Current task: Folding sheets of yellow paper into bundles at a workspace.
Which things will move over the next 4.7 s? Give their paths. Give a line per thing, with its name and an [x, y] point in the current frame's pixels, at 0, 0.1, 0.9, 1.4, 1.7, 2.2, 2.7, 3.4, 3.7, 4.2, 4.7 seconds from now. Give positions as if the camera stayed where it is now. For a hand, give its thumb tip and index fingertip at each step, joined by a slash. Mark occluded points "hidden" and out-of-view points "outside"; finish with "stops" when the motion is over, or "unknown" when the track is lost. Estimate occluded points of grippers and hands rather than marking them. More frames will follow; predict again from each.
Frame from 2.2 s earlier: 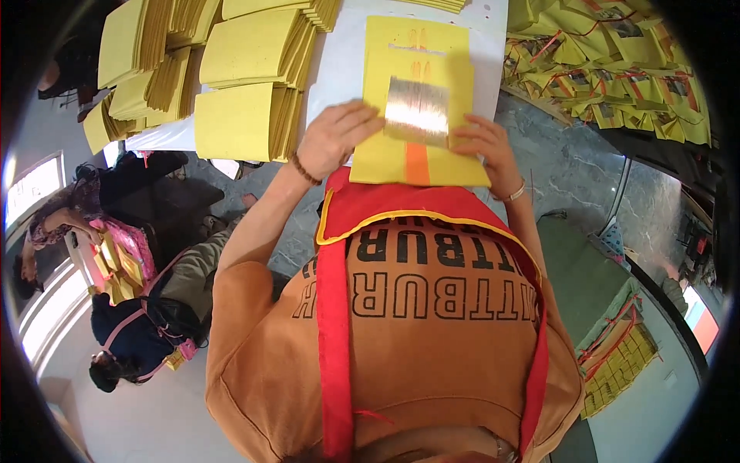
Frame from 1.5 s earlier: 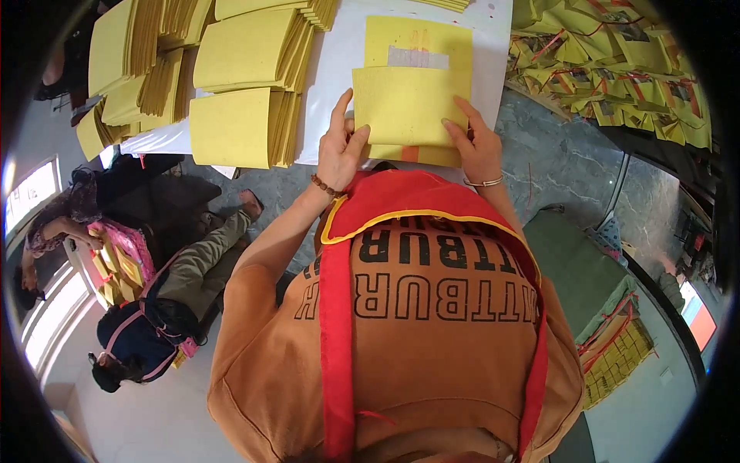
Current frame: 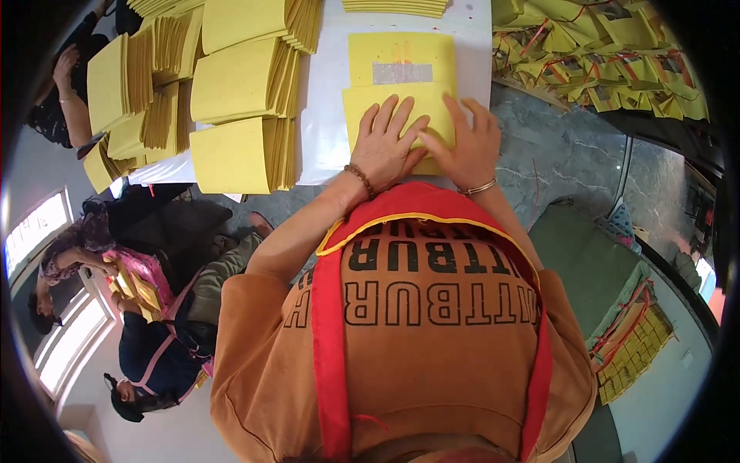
yellow paper sheets with foil square: [399, 122] [397, 120] [398, 107] [398, 115] [329, 134] [238, 141] [246, 145] [223, 156] stops
left hand: [420, 150]/[425, 119] [415, 149]/[425, 118] [398, 153]/[399, 100] [402, 150]/[409, 122] [295, 155]/[310, 127] [227, 170]/[232, 145] [242, 177]/[249, 148] [370, 172]/[376, 149] [375, 162]/[377, 152] [372, 151]/[366, 148] [366, 142]/[364, 140]
right hand: [431, 126]/[447, 99] [404, 137]/[413, 98] [409, 128]/[420, 90] [434, 110]/[443, 74] [443, 114]/[446, 81] [434, 134]/[431, 106] [437, 135]/[433, 110] [438, 131]/[441, 119] [439, 125]/[442, 120] [446, 114]/[442, 116] [466, 122]/[443, 119]

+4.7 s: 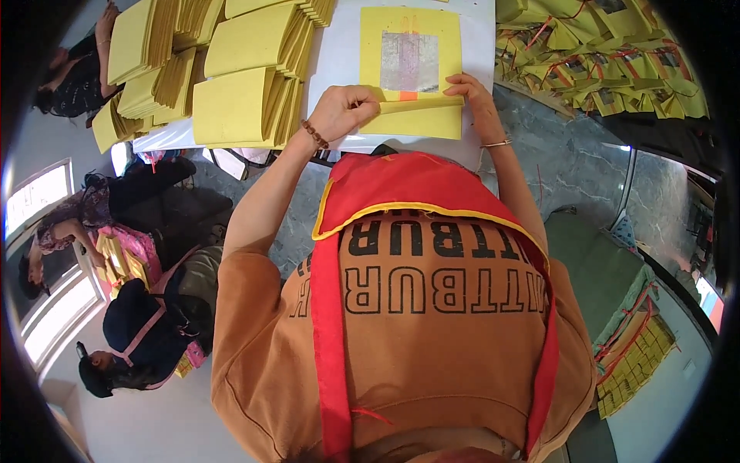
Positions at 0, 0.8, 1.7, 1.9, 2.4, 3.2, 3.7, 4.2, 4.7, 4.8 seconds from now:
left hand: [371, 108]/[369, 109] [373, 113]/[371, 113] [366, 105]/[378, 70] [364, 100]/[380, 80] [372, 100]/[372, 95] [372, 84]/[357, 66] [372, 82]/[355, 68] [431, 104]/[431, 71] [412, 99]/[420, 69] [390, 82]/[396, 51]
right hand: [470, 92]/[447, 93] [459, 103]/[447, 95] [449, 103]/[448, 93] [454, 106]/[451, 93] [447, 106]/[449, 93] [446, 89]/[452, 72] [446, 86]/[452, 71] [447, 85]/[455, 69] [407, 84]/[418, 51] [404, 84]/[413, 51]

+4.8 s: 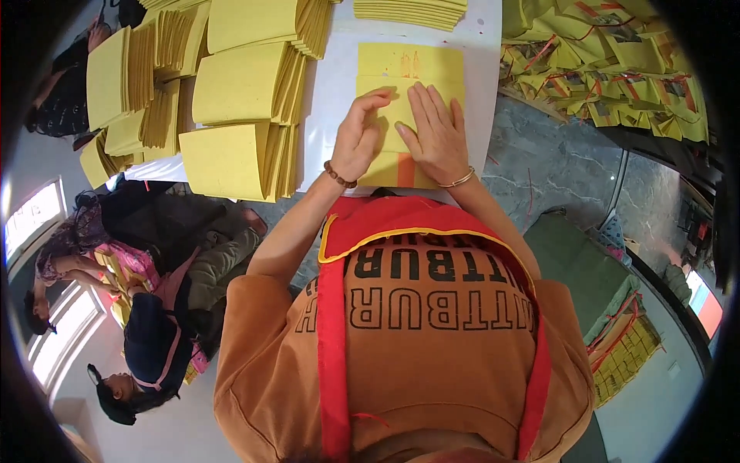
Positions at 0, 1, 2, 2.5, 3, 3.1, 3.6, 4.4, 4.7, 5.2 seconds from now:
yellow paper sheets with foil square: [409, 115] [409, 112] [243, 155] hidden hidden hidden hidden hidden hidden hidden
stack of folded yellow papers: [235, 162] [235, 162] [235, 162] [243, 167] [250, 164] [250, 169] [246, 196] [416, 148] [423, 127] [477, 99]
left hand: [389, 133]/[395, 97] [407, 149]/[416, 116] [223, 182]/[237, 157] [211, 188]/[206, 159] [231, 170]/[228, 154] [232, 171]/[238, 156] [235, 211]/[237, 183] [371, 180]/[358, 79] [385, 166]/[373, 79] [380, 105]/[388, 40]
right hand: [402, 128]/[413, 93] [429, 127]/[438, 90] [361, 153]/[355, 139] [273, 163]/[294, 121] [283, 162]/[291, 122] [285, 167]/[292, 126] [294, 192]/[326, 134] [437, 193]/[478, 107] [437, 173]/[465, 98] [450, 130]/[452, 96]

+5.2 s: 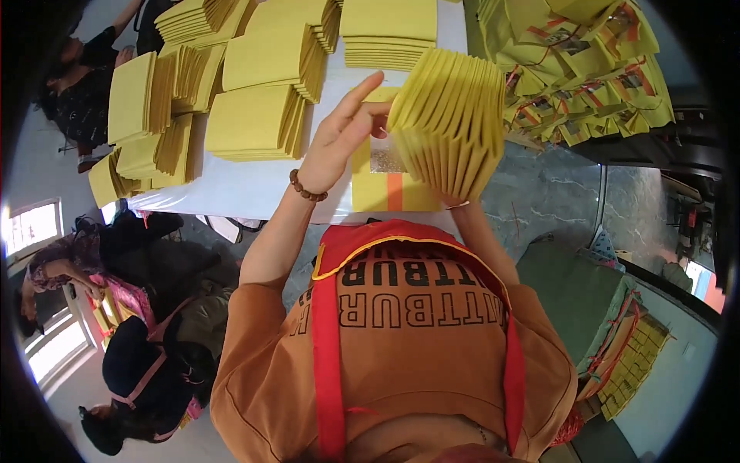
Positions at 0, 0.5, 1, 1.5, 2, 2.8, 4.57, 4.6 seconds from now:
stack of folded yellow papers: [449, 122] [441, 128] [418, 129] [407, 130] [403, 131] [317, 196] [271, 202] [271, 201]
left hand: [372, 125]/[376, 78] [397, 138]/[389, 90] [386, 129]/[373, 98] [389, 125]/[362, 101] [399, 126]/[359, 101] [276, 215]/[270, 201] [244, 210]/[233, 209] [244, 209]/[233, 209]
right hand: [431, 155]/[430, 127] [399, 172]/[400, 144] [393, 167]/[391, 142] [430, 145]/[403, 134] [405, 161]/[393, 141] [346, 195]/[342, 177] [328, 171]/[301, 184] [327, 172]/[300, 184]

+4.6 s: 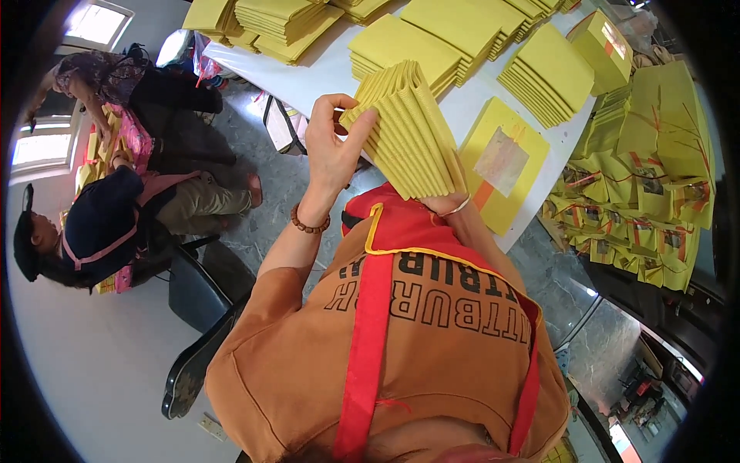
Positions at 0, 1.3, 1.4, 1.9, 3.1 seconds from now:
stack of folded yellow papers: [402, 128] [354, 108] [356, 107] [356, 105] [363, 105]
left hand: [370, 116]/[352, 109] [313, 96]/[308, 89] [314, 96]/[310, 88] [306, 92]/[289, 93] [317, 97]/[281, 87]
right hand: [445, 143]/[413, 137] [371, 105]/[377, 105] [372, 104]/[379, 105] [379, 117]/[397, 114] [529, 175]/[529, 167]

